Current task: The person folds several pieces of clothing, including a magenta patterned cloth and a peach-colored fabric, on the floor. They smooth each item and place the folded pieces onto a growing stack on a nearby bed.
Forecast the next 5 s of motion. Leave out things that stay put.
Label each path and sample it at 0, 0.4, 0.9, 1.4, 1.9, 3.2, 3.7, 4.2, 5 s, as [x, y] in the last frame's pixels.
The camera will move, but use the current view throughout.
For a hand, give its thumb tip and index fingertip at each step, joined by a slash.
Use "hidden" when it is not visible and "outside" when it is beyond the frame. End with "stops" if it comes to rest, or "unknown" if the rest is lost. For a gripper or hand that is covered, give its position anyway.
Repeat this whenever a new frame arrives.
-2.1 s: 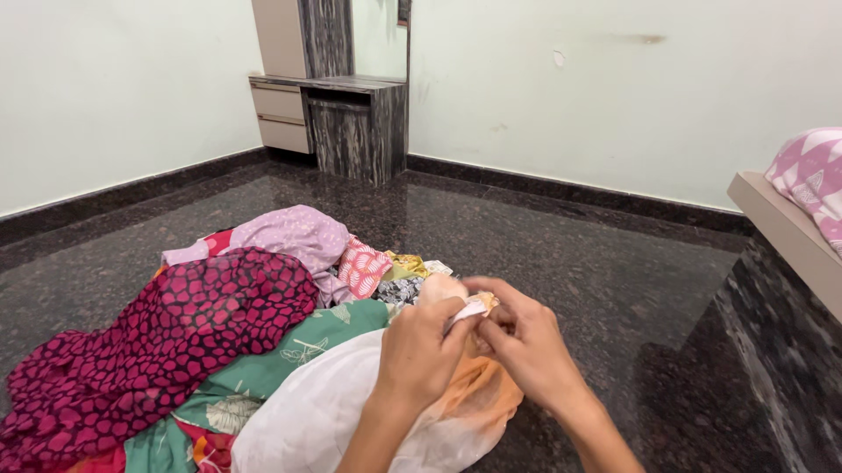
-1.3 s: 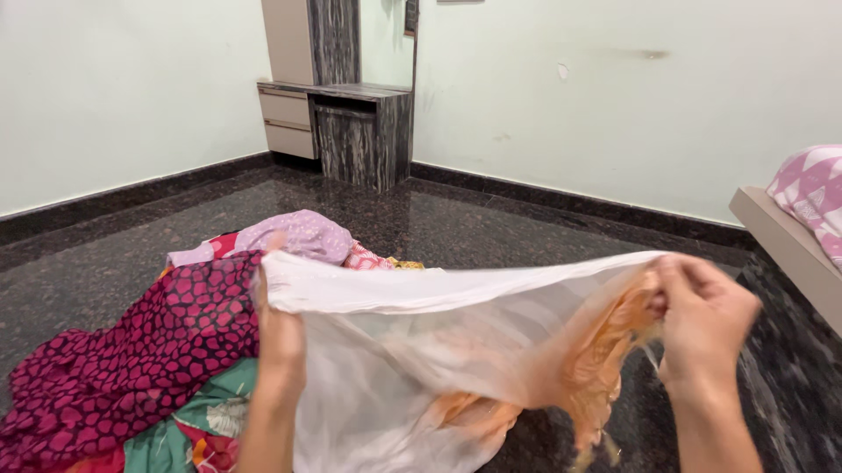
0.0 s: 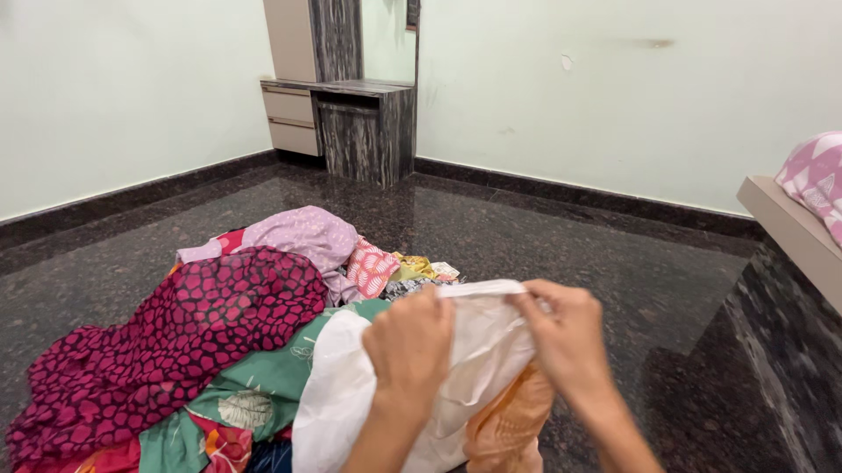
white and peach sheer scarf: [460, 374] [509, 352] [462, 319] [505, 386] [507, 366] [534, 349] [536, 360] [493, 400] [472, 388]
left hand: [443, 299]/[431, 310] [305, 299]/[319, 295] [328, 284]/[338, 250] [404, 277]/[403, 287] [368, 295]/[370, 278] [326, 275]/[333, 273] [363, 274]/[360, 276] [492, 321]/[498, 295] [364, 288]/[374, 293]
right hand: [513, 294]/[506, 297] [754, 235]/[735, 238] [830, 264]/[810, 250] [627, 281]/[630, 286] [625, 275]/[611, 274] [713, 232]/[720, 289] [741, 249]/[755, 265] [499, 325]/[490, 308] [510, 354]/[504, 357]

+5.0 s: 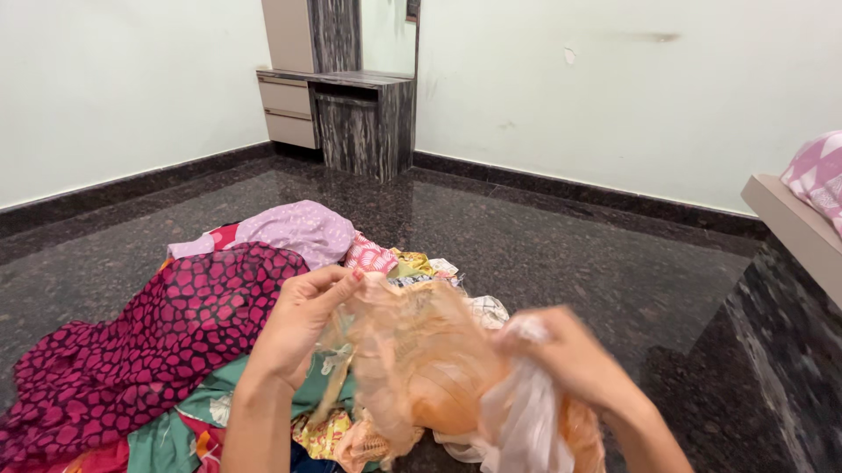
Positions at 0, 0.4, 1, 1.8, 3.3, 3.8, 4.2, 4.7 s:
white and peach sheer scarf: [467, 388] [489, 386] [495, 417] [494, 423] [421, 431] [399, 409] [461, 314] [510, 367]
left hand: [355, 284]/[366, 289] [380, 290]/[388, 296] [411, 314]/[417, 320] [406, 307]/[415, 309] [401, 306]/[410, 305] [283, 257]/[281, 250] [220, 261]/[221, 255] [348, 258]/[357, 254]
right hand: [507, 352]/[500, 354] [557, 290]/[596, 278] [613, 363]/[610, 349] [588, 297]/[587, 294] [409, 388]/[401, 375] outside/[487, 462] [675, 260]/[668, 253] [597, 341]/[573, 321]

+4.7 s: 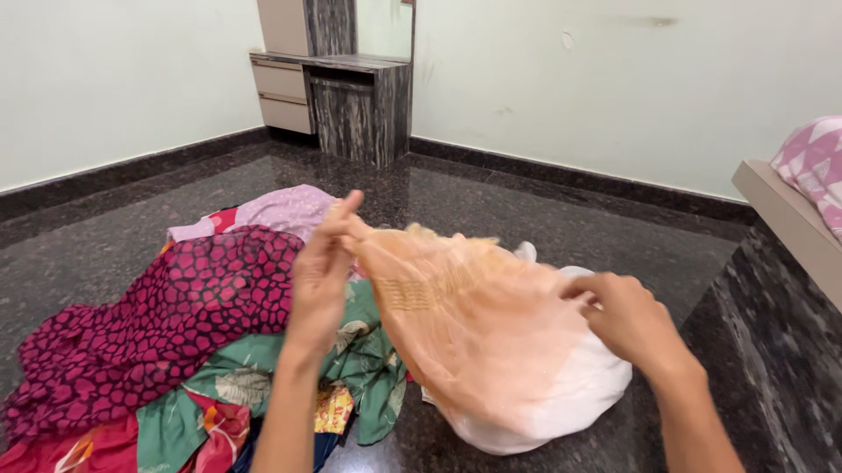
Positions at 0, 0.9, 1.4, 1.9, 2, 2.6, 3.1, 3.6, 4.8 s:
white and peach sheer scarf: [507, 342] [496, 343] [512, 339] [507, 340] [509, 341] [485, 342] [482, 344] [477, 333] [478, 337]
left hand: [350, 237]/[358, 234] [386, 244]/[394, 232] [371, 239]/[375, 227] [386, 238]/[392, 230] [387, 237]/[392, 230] [365, 238]/[369, 227] [353, 239]/[357, 228] [338, 236]/[341, 226] [346, 242]/[350, 234]
right hand: [590, 318]/[567, 299] [563, 278]/[564, 272] [450, 349]/[444, 335] [443, 355]/[450, 349] [446, 352]/[458, 346] [483, 323]/[483, 317] [488, 324]/[488, 313] [473, 348]/[480, 344] [489, 366]/[488, 361]

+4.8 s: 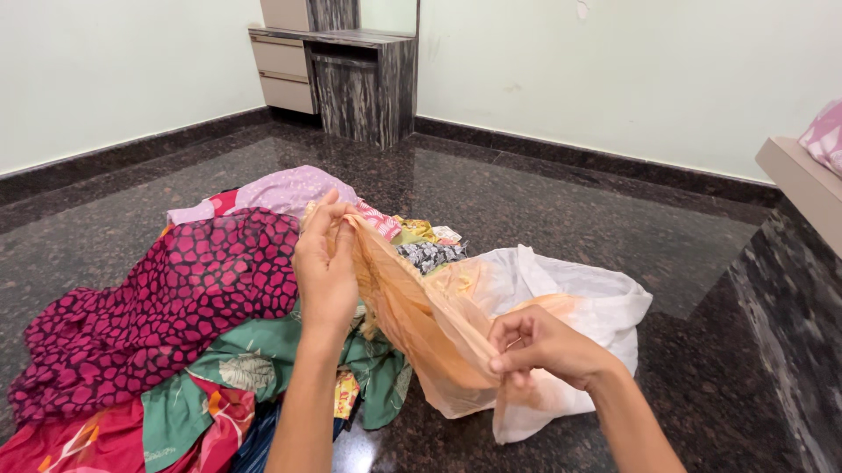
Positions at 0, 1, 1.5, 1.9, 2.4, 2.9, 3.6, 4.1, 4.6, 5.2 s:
white and peach sheer scarf: [489, 326] [511, 328] [493, 277] [499, 305] [497, 329] [508, 356] [445, 279] [477, 354] [486, 392] [487, 365]
left hand: [347, 224]/[352, 214] [378, 222]/[387, 216] [293, 213]/[296, 202] [297, 221]/[301, 208] [319, 227]/[331, 221] [487, 294]/[487, 287] [260, 228]/[270, 228] [377, 234]/[375, 230] [421, 235]/[417, 241] [393, 225]/[390, 233]
right hand: [500, 356]/[499, 351] [424, 347]/[433, 338] [550, 267]/[546, 264] [538, 286]/[535, 282] [513, 284]/[508, 296] [497, 290]/[487, 277] [620, 263]/[610, 236] [525, 304]/[523, 287] [462, 306]/[451, 299] [496, 290]/[497, 284]

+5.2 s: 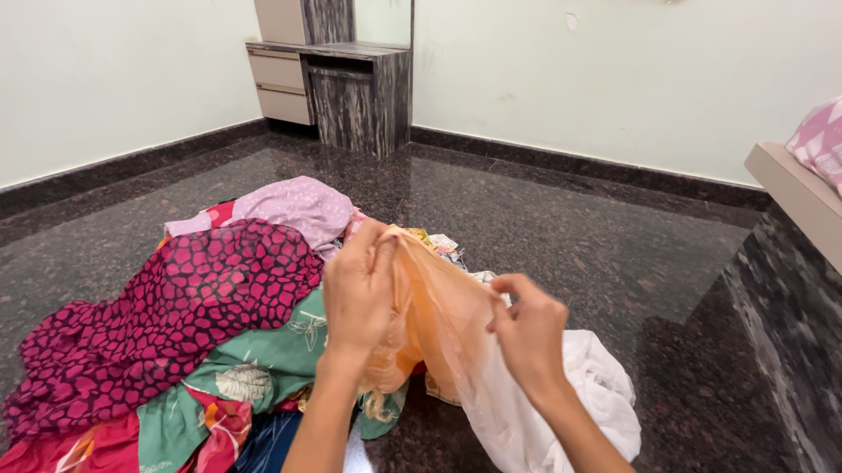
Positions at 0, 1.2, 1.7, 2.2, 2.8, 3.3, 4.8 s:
white and peach sheer scarf: [484, 368] [462, 324] [479, 361] [442, 332] [456, 345] [458, 284] [432, 344]
left hand: [391, 233]/[388, 241] [313, 226]/[311, 234] [437, 306]/[442, 277] [382, 233]/[394, 232] [349, 226]/[353, 215] [290, 221]/[294, 217] [383, 242]/[384, 226]
right hand: [492, 295]/[493, 288] [513, 295]/[521, 291] [474, 313]/[472, 318] [443, 404]/[440, 394] [434, 378]/[443, 371] [616, 289]/[591, 281] [469, 318]/[465, 313]

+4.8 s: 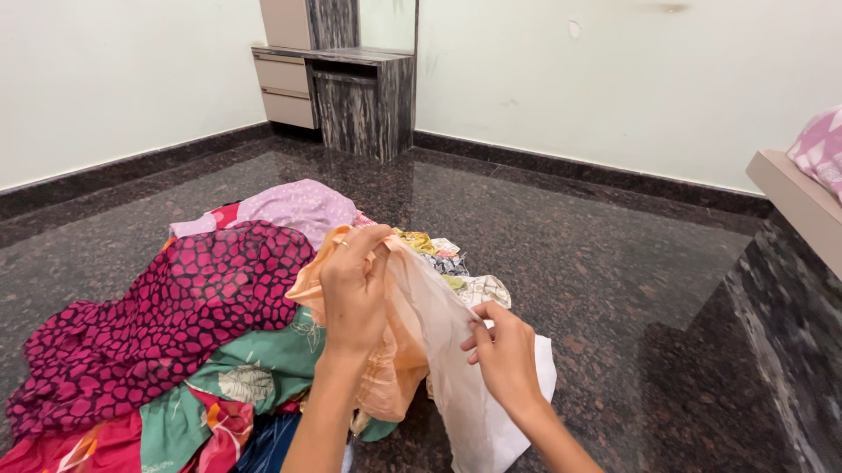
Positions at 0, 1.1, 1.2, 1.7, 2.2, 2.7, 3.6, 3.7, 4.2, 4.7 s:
white and peach sheer scarf: [434, 348] [415, 328] [414, 327] [417, 344] [463, 386] [426, 329] [402, 305] [407, 242] [429, 110] [467, 212]
left hand: [387, 247]/[388, 231] [305, 229]/[302, 222] [302, 229]/[300, 222] [332, 275]/[331, 242] [462, 312]/[458, 320] [358, 244]/[360, 244] [290, 192]/[284, 189] [308, 91]/[299, 89] outside [406, 61]/[396, 61]
right hand: [471, 322]/[467, 318] [487, 308]/[486, 300] [496, 304]/[495, 299] [494, 321]/[492, 327] [477, 313]/[476, 315] [541, 299]/[545, 292] [556, 266]/[550, 260] [612, 187]/[617, 165] outside [764, 63]/[765, 50]

